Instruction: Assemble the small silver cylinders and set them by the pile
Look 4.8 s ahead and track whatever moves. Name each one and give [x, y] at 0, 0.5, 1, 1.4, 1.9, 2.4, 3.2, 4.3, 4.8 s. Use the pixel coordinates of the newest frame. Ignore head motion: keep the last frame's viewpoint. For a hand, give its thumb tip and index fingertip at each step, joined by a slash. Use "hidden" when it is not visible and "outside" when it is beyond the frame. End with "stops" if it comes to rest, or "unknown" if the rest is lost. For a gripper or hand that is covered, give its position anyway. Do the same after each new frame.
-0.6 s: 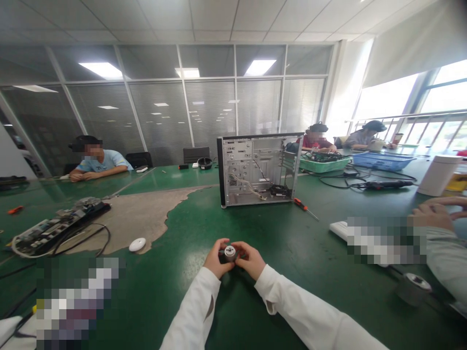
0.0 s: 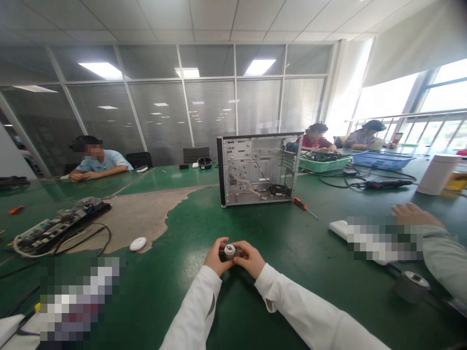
small silver cylinder: [229, 252] [230, 253] [228, 252] [229, 250] [230, 250] [229, 249] [229, 250] [314, 292] [363, 290]
right hand: [237, 261]/[231, 249] [236, 252]/[231, 245] [232, 246]/[229, 247] [241, 251]/[239, 249] [257, 249]/[246, 244] [255, 249]/[245, 246] [249, 250]/[239, 242] [307, 298]/[304, 277] unknown

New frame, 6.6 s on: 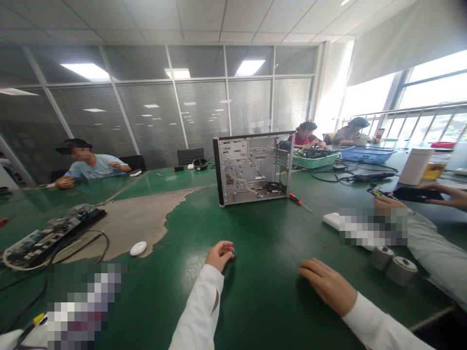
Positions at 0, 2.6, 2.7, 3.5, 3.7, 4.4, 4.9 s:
small silver cylinder: [381, 258] [351, 252] [342, 250] [231, 246] [231, 244] [237, 246] [237, 245]
left hand: [232, 254]/[233, 246] [232, 254]/[233, 247] [232, 254]/[233, 247] [232, 262]/[229, 236] [231, 261]/[227, 238] [235, 262]/[233, 247] [232, 263]/[231, 247]
right hand: [312, 277]/[299, 272] [345, 251]/[348, 246] [338, 250]/[340, 243] [235, 257]/[232, 235] [240, 255]/[235, 233] [239, 257]/[232, 241] [238, 253]/[233, 241]

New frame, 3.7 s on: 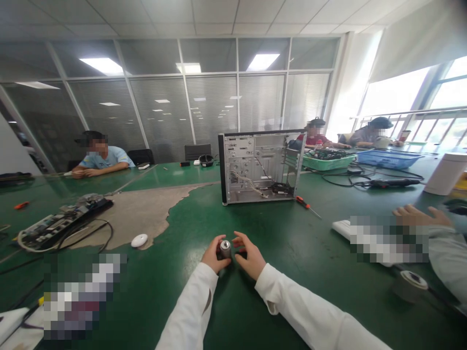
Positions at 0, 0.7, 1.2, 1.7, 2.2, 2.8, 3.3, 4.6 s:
small silver cylinder: [225, 249] [230, 251] [232, 249] [233, 249] [235, 249] [235, 251] [230, 249] [230, 243]
left hand: [228, 262]/[226, 238] [233, 264]/[231, 248] [230, 264]/[230, 248] [230, 263]/[232, 250] [229, 262]/[231, 239] [230, 258]/[238, 244] [234, 254]/[233, 243] [227, 240]/[230, 251]
right hand: [238, 257]/[234, 234] [236, 260]/[230, 242] [236, 256]/[232, 242] [238, 248]/[240, 237] [241, 246]/[240, 237] [240, 244]/[238, 240] [242, 242]/[239, 247] [240, 251]/[241, 239]

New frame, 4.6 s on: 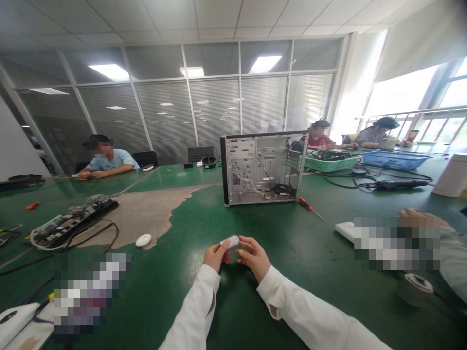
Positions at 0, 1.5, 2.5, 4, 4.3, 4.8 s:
small silver cylinder: [231, 243] [237, 243] [237, 247] [235, 255] stops
left hand: [229, 240]/[231, 252] [236, 250]/[231, 240] [240, 259]/[237, 252] [231, 262]/[234, 252] stops
right hand: [241, 252]/[242, 240] [250, 239]/[246, 238] [242, 253]/[240, 237] [238, 265]/[233, 250] stops

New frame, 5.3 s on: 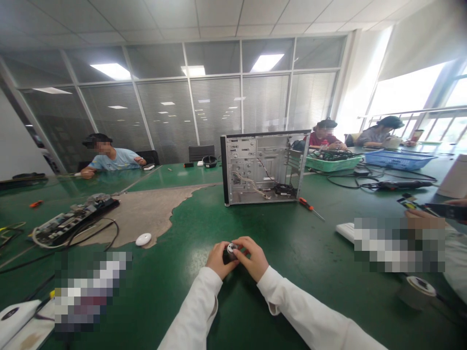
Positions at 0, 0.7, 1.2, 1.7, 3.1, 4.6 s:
small silver cylinder: [231, 252] [231, 250] [229, 249] [230, 249] [229, 248] [430, 310]
right hand: [237, 253]/[232, 245] [244, 244]/[242, 243] [256, 246]/[251, 239] [255, 246]/[250, 240] [255, 246]/[250, 241] [418, 310]/[433, 285]

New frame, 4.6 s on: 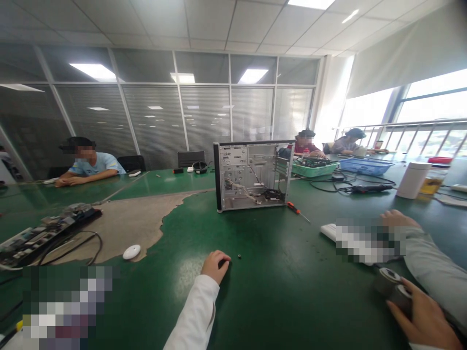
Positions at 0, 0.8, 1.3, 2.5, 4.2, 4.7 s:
small silver cylinder: [386, 282] [386, 282] [386, 282] [386, 282] [330, 261] [226, 256]
small silver cylinder: [401, 297] [383, 281] stops
tiny dark metal nut: [239, 257] [239, 257] [240, 267] hidden hidden hidden
left hand: [227, 262]/[231, 262] [226, 262]/[231, 258] [226, 262]/[230, 258] [225, 263]/[229, 259] [225, 263]/[230, 259] [218, 263]/[224, 253]
right hand: [392, 299]/[401, 275] [286, 295]/[271, 274] [246, 269]/[239, 272] [379, 272]/[380, 266] [334, 257]/[331, 254] [232, 264]/[229, 243]

